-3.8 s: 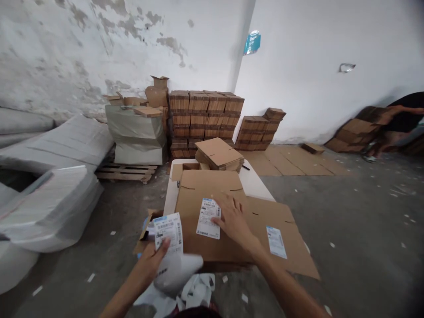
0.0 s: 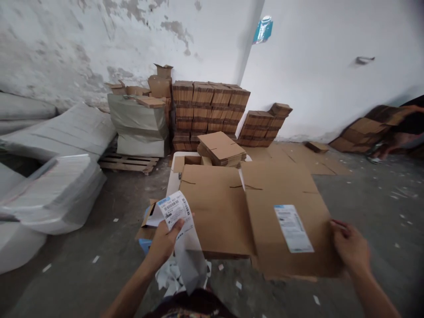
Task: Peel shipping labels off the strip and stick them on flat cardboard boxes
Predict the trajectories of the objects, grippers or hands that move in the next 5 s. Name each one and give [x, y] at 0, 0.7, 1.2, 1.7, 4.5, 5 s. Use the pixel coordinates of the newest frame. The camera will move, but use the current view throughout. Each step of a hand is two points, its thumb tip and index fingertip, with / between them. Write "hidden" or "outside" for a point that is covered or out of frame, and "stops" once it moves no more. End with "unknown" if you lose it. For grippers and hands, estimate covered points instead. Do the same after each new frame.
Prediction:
strip of shipping labels: [182, 231] [163, 235] [177, 241] [189, 235] [189, 241] [178, 233]
flat cardboard box: [290, 221] [284, 245] [284, 245] hidden hidden hidden
flat cardboard box: [213, 208] [213, 208] [219, 211] [279, 237] hidden hidden
flat cardboard box: hidden hidden hidden hidden [238, 220] [260, 224]
white shipping label: [293, 228] [282, 248] [282, 248] hidden hidden hidden
white shipping label: [179, 219] [170, 231] [220, 215] [274, 240] hidden hidden
white shipping label: hidden hidden [176, 233] [190, 223] hidden hidden
white shipping label: hidden hidden hidden hidden [236, 222] [257, 226]
white shipping label: hidden hidden hidden hidden [189, 239] [177, 231]
left hand: [188, 219]/[189, 214] [155, 218]/[161, 211] [181, 229]/[185, 227] [195, 223]/[194, 212] [191, 228]/[195, 231] [181, 228]/[179, 225]
right hand: [329, 224]/[328, 222] [203, 225]/[201, 227] [237, 217]/[246, 208] [290, 218]/[289, 216] [276, 215]/[278, 213] unknown

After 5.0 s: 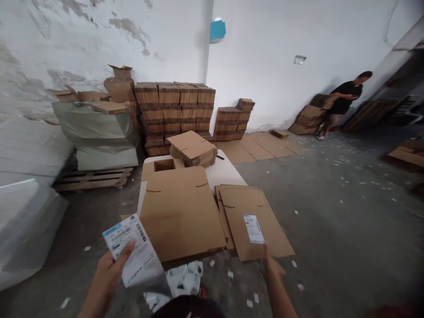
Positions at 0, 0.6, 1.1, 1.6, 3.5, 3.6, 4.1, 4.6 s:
strip of shipping labels: [132, 252] [142, 248] [107, 254] [134, 252] [160, 229] [167, 219] [138, 260] [118, 250]
flat cardboard box: [226, 216] [251, 214] [251, 214] [251, 214] hidden hidden hidden hidden
white shipping label: [226, 218] [250, 218] [250, 218] [250, 218] hidden hidden hidden hidden
white shipping label: [131, 249] [141, 245] [133, 249] [188, 220] hidden hidden hidden hidden
white shipping label: hidden hidden hidden [126, 253] [237, 208] [230, 204] stops
white shipping label: hidden hidden hidden hidden [163, 225] [178, 217] [141, 263] [177, 201]
left hand: [136, 244]/[136, 242] [148, 249]/[145, 237] [100, 250]/[105, 238] [136, 245]/[143, 242] [165, 227]/[165, 217] [174, 228]/[176, 220] [129, 232]/[141, 225] [114, 243]/[118, 234]

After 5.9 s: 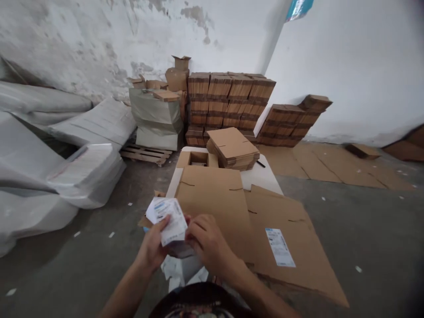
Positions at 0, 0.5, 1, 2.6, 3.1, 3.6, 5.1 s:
strip of shipping labels: [170, 223] [173, 233] [195, 233] [173, 228] [169, 233] [193, 223] [196, 225]
flat cardboard box: [213, 208] [213, 208] [293, 242] [285, 240] [285, 240] hidden hidden
flat cardboard box: hidden hidden [218, 217] [218, 217] [212, 212] [284, 239] hidden
white shipping label: [172, 223] [212, 220] [291, 250] [280, 243] [280, 243] hidden hidden
white shipping label: hidden [174, 230] [198, 233] [177, 229] [211, 219] [279, 250] hidden
white shipping label: hidden hidden hidden hidden [170, 230] [197, 225] [290, 252]
left hand: [167, 217]/[176, 214] [177, 228]/[180, 228] [201, 232]/[201, 219] [173, 219]/[180, 216] [174, 230]/[172, 223] [198, 228]/[199, 218] [197, 235]/[198, 226]
right hand: [198, 237]/[192, 236] [226, 222]/[234, 207] [281, 228]/[281, 221] [204, 236]/[197, 237] [229, 216]/[240, 205] [244, 221]/[246, 211] [269, 231]/[266, 224]

